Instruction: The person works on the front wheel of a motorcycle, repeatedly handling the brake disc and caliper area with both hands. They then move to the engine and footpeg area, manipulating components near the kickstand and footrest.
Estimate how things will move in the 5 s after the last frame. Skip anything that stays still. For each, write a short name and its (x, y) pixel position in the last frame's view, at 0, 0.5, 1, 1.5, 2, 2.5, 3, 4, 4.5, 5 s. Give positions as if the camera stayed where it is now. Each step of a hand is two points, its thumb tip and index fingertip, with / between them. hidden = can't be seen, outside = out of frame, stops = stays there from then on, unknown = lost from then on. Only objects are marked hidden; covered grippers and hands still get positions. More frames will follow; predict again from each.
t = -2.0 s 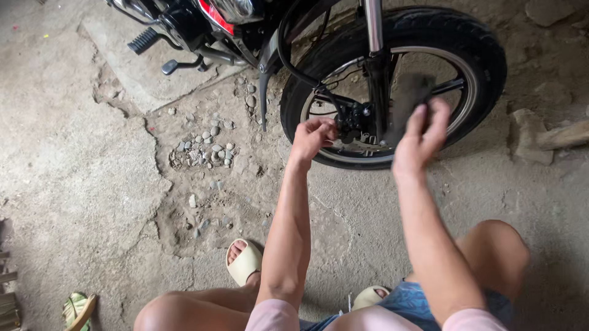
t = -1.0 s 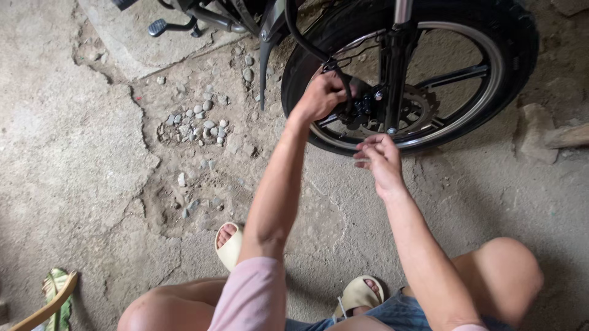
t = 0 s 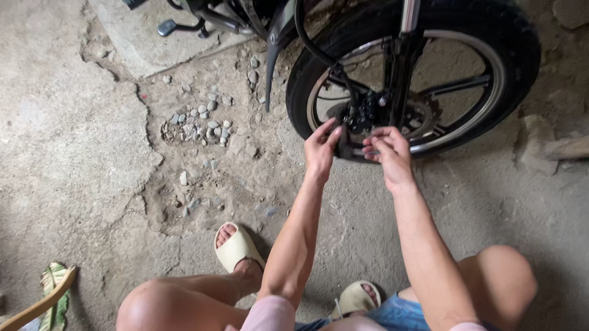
dark gray sponge: (343, 138) (345, 112) (345, 85) (325, 125) (382, 114) (372, 99) (348, 83) (367, 84) (381, 62) (396, 36)
left hand: (338, 126)/(334, 117) (346, 118)/(336, 111) (330, 66)/(351, 69) (314, 116)/(327, 111) (332, 102)/(326, 89) (330, 78)/(341, 81) (324, 74)/(332, 71) (329, 71)/(337, 69) (337, 54)/(339, 56) (332, 55)/(334, 55)
right hand: (376, 136)/(375, 133) (379, 133)/(379, 130) (378, 122)/(377, 120) (364, 135)/(359, 130) (379, 124)/(397, 107) (369, 113)/(377, 91) (359, 99)/(363, 73) (364, 107)/(372, 83) (351, 125)/(349, 108) (385, 71)/(395, 44)

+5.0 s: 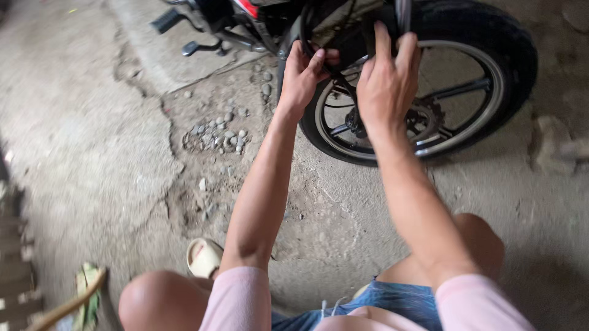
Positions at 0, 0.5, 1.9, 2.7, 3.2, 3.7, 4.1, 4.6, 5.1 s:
dark gray sponge: (381, 32) (368, 53) (257, 43) (264, 91) (300, 64) (270, 66) (280, 81) (287, 72) (277, 44)
left hand: (323, 55)/(325, 55) (322, 55)/(318, 52) (287, 119)/(289, 108) (281, 116)/(287, 116) (225, 46)/(225, 49) (232, 64)/(238, 61) (229, 70)/(235, 67) (238, 67)/(240, 70) (236, 67)/(238, 66)
right hand: (374, 67)/(381, 39) (359, 71)/(370, 48) (260, 70)/(259, 53) (260, 113)/(261, 105) (307, 56)/(326, 56) (273, 64)/(283, 63) (280, 84)/(286, 80) (283, 73)/(294, 74) (266, 56)/(273, 40)

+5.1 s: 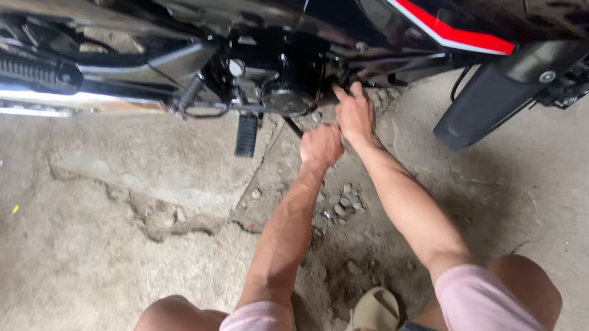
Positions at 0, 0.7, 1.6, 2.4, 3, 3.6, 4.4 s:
dark gray sponge: (346, 90) (311, 136) (321, 125) (318, 135) (288, 126) (297, 128) (310, 132)
left hand: (336, 142)/(332, 140) (292, 131)/(285, 124) (305, 125)/(302, 119) (310, 143)/(308, 136) (293, 125)/(288, 122) (264, 112)/(261, 107) (307, 134)/(308, 130)
right hand: (340, 109)/(335, 89) (320, 139)/(303, 133) (332, 124)/(323, 110) (327, 128)/(325, 126) (312, 118)/(310, 111) (294, 100)/(284, 99) (332, 132)/(327, 125)

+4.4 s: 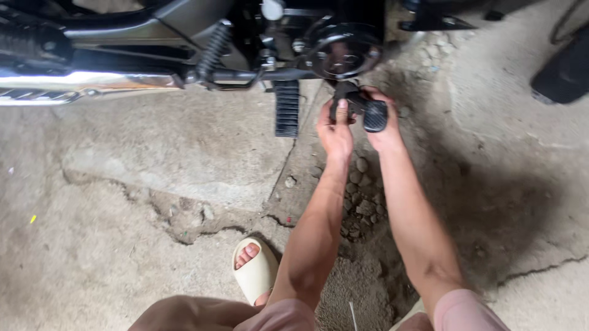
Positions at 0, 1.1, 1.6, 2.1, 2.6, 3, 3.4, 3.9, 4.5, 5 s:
dark gray sponge: (347, 99) (333, 100) (273, 98) (299, 97) (326, 97) (361, 126) (358, 142) (445, 163) (343, 124) (333, 99)
left hand: (346, 101)/(344, 96) (341, 107)/(326, 92) (263, 74)/(275, 69) (275, 70)/(286, 67) (316, 75)/(326, 73) (355, 102)/(367, 105) (355, 114)/(370, 110) (438, 172)/(445, 154) (339, 120)/(332, 117) (325, 76)/(329, 73)
right hand: (373, 97)/(366, 89) (344, 83)/(341, 76) (371, 109)/(367, 108) (383, 120)/(378, 121) (388, 123)/(381, 122) (376, 125)/(368, 123) (375, 123)/(370, 121) (391, 109)/(383, 106) (375, 115)/(364, 116) (372, 112)/(363, 111)

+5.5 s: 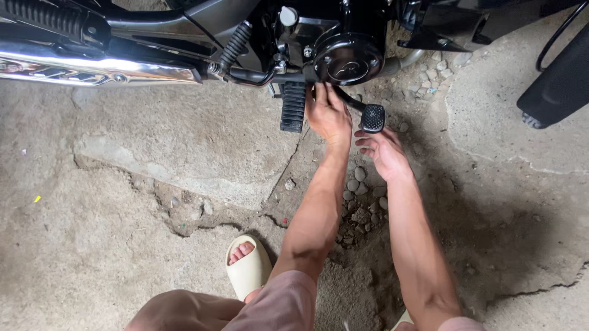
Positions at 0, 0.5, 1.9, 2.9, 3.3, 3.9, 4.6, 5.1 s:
dark gray sponge: (315, 92) (325, 91) (357, 90) (400, 36) (401, 28) (389, 68) (393, 23) (383, 13)
left hand: (325, 80)/(317, 74) (326, 83)/(317, 80) (331, 86)/(338, 87) (332, 82)/(345, 74) (360, 81)/(360, 82) (336, 61)/(337, 61) (306, 53)/(310, 53) (297, 47)/(300, 50)
right hand: (368, 127)/(363, 127) (373, 127)/(366, 127) (370, 94)/(374, 77) (398, 45)/(405, 34) (395, 39)/(404, 31) (389, 65)/(382, 61) (395, 31)/(403, 5) (387, 38)/(384, 17)

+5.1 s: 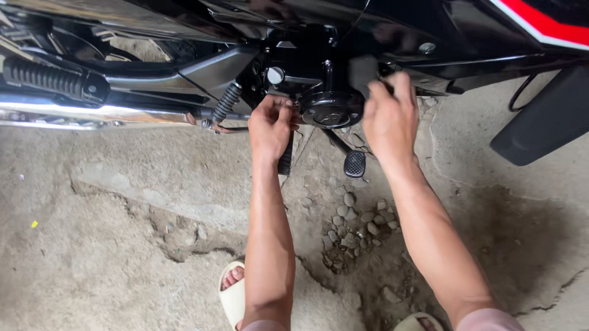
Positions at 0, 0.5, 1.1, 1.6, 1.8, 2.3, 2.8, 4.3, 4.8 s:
dark gray sponge: (366, 75) (346, 76) (360, 50) (371, 56) (364, 57) hidden hidden (381, 77) (333, 106)
left hand: (288, 99)/(291, 101) (304, 90)/(301, 90) (351, 63)/(348, 46) (352, 45)/(343, 43) (355, 55)/(357, 43) (357, 64)/(354, 40) (372, 69)/(375, 40) (370, 47)/(356, 47) (320, 90)/(311, 98)
right hand: (371, 96)/(367, 79) (358, 86)/(361, 68) (369, 99)/(365, 65) (377, 106)/(376, 52) (383, 95)/(377, 43) (382, 88)/(369, 50) (387, 85)/(385, 57) (378, 95)/(385, 52) (348, 142)/(342, 103)

